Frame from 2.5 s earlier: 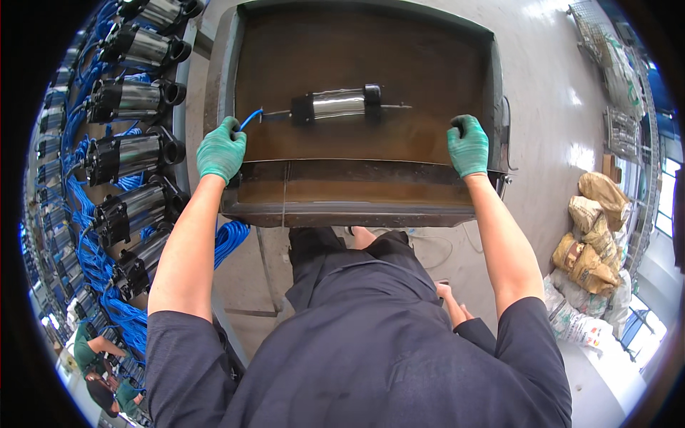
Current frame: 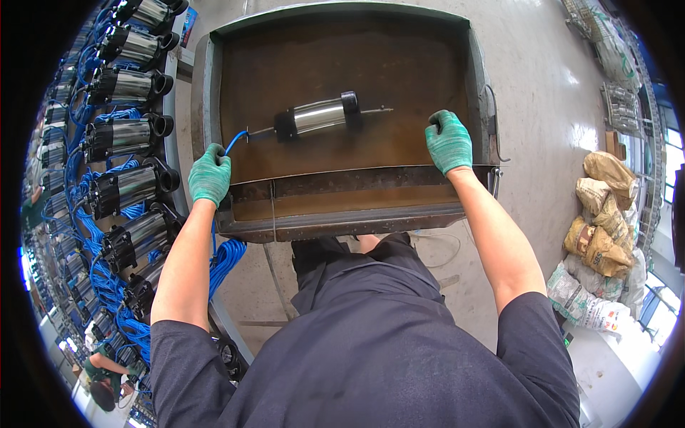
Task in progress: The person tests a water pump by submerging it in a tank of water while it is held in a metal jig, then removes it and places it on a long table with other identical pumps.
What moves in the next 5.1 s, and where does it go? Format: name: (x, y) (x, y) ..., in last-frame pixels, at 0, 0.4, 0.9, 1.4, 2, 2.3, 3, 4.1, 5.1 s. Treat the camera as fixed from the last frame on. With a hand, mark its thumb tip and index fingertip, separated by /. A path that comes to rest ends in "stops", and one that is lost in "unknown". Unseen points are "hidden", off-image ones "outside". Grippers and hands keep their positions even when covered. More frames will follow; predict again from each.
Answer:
steel and black water pump with blue cord: hidden (317, 117) (317, 116) (315, 116) (309, 118) (310, 121) (312, 133) (291, 245) (263, 267)
bundle of blue cable: (226, 262) (226, 262) (226, 262) (226, 262) (226, 262) (226, 262) (226, 262) (226, 262) (217, 285)

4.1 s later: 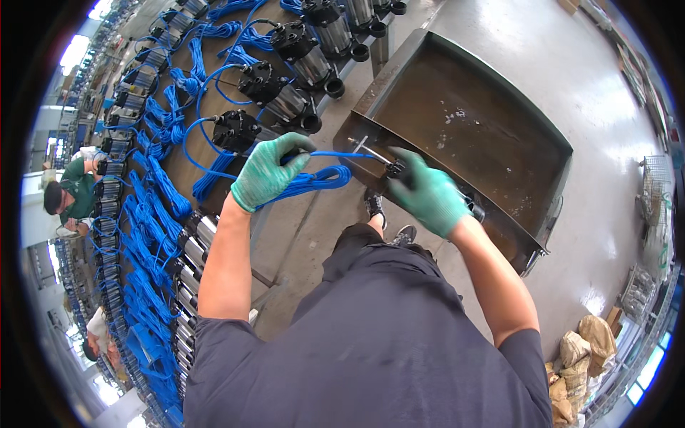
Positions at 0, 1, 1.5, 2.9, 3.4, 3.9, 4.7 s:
steel and black water pump with blue cord: (433, 190) (405, 189) (428, 185) (429, 191) stops
bundle of blue cable: (305, 183) (271, 195) (224, 176) stops
left hand: (304, 160)/(309, 150) (268, 184)/(271, 186) (253, 176)/(245, 170) (374, 137)/(366, 152) (374, 142)/(366, 154) (375, 138)/(370, 152) (363, 152)/(366, 147)
right hand: (394, 185)/(399, 151) (358, 151)/(356, 151) (452, 177)/(449, 166) (457, 197)/(463, 195) (456, 195)/(463, 192) stops

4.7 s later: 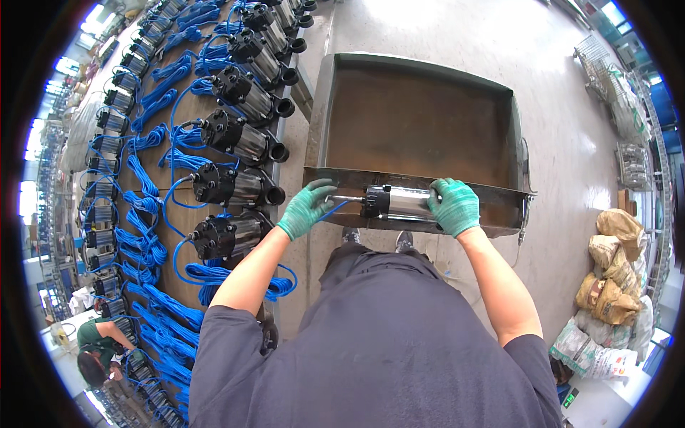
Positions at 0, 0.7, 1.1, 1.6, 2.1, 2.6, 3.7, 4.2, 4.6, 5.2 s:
metal T-handle plug rod: (342, 198) (311, 176) (319, 175) stops
metal T-handle air inlet rod: hidden hidden (469, 216) (462, 216) (460, 216) (463, 218) (462, 214) (481, 205) (521, 205) (528, 212)
left hand: (333, 200)/(333, 193) (303, 171)/(303, 167) (375, 220)/(368, 192) (374, 221)/(362, 191) (372, 220)/(360, 188) (374, 221)/(362, 190) (373, 219)/(361, 188) (370, 219)/(358, 188) (371, 220)/(357, 189) (317, 219)/(304, 204)
right hand: (433, 191)/(436, 189) (433, 193)/(436, 190) (476, 178)/(477, 173) (460, 212)/(457, 221) (453, 214)/(457, 229) (463, 218)/(456, 212) (462, 205)/(454, 201) (479, 216)/(479, 212) (515, 216)/(521, 218) (447, 197)/(447, 191)

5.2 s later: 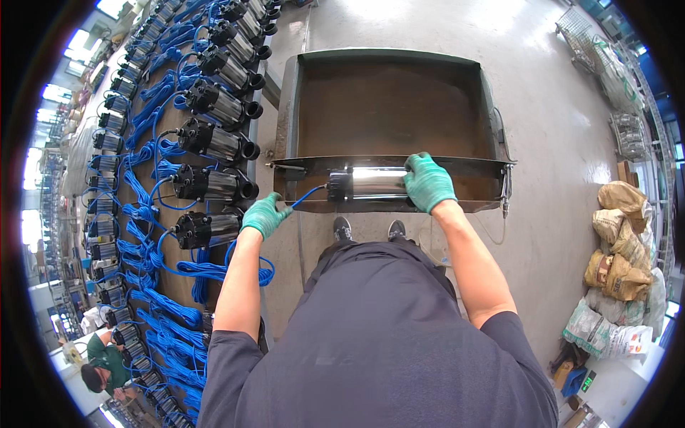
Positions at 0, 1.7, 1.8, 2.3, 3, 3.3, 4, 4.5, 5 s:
steel and black water pump with blue cord: (375, 183) (370, 182) (367, 183) (377, 177) (370, 180) (383, 177) (362, 180) (272, 279) (214, 287)
bundle of blue cable: (214, 271) (214, 271) (214, 271) (214, 271) (226, 260) (220, 264) (191, 368) (170, 354) (149, 338)
left hand: (289, 210)/(278, 198) (267, 188)/(265, 189) (269, 189)/(266, 191) (240, 275)/(245, 277) (203, 244)/(193, 254) (200, 250)/(193, 255) (166, 395)/(167, 389) unknown
right hand: (411, 172)/(411, 167) (414, 172)/(406, 162) (407, 171)/(400, 164) (408, 164)/(413, 155) (398, 162)/(397, 157) (415, 160)/(412, 154) (397, 175)/(392, 172) (281, 262)/(283, 261) (218, 293)/(223, 290)

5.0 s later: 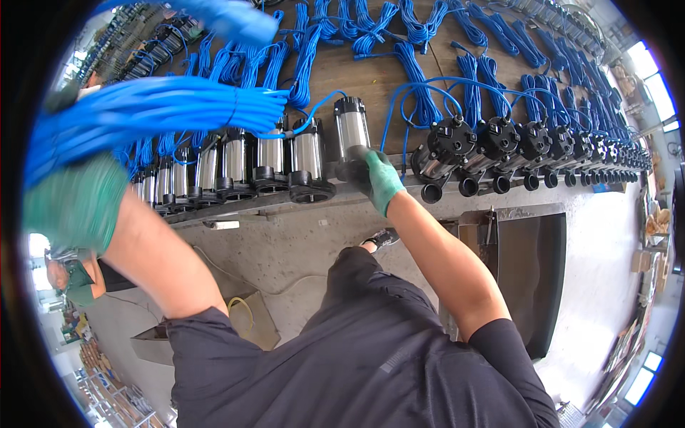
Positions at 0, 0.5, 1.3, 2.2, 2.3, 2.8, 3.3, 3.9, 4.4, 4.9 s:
steel and black water pump with blue cord: (441, 153) (441, 153) (445, 152) (470, 349) (455, 383) (460, 301) (464, 298) (462, 282) stops
metal T-handle air inlet rod: (475, 401) (475, 401) (475, 401) (475, 401) (475, 401) (475, 401) (475, 401) (462, 395) (474, 373) (476, 359)
bundle of blue cable: (295, 55) (302, 24) (347, 75) stops
right hand: (362, 154)/(358, 153) (473, 256)/(466, 250) (464, 321)/(460, 314) (454, 366)/(460, 358) (454, 373)/(462, 364) (482, 343)/(487, 339) (481, 339)/(491, 342) (447, 387)/(443, 396) (461, 366)/(460, 363) (465, 345)/(465, 341)

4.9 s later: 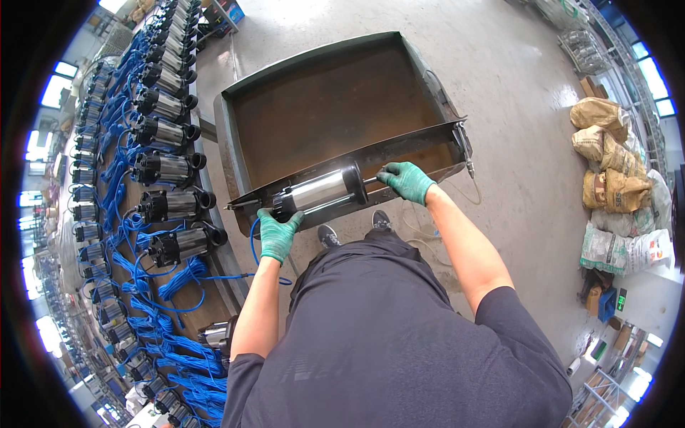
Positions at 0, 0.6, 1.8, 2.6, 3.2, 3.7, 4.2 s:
right hand: (380, 177)/(379, 175) (377, 165)/(380, 180) (389, 179)/(384, 170) (382, 169)/(380, 171) (382, 165)/(382, 178) (384, 166)/(387, 181) (456, 151)/(472, 146)

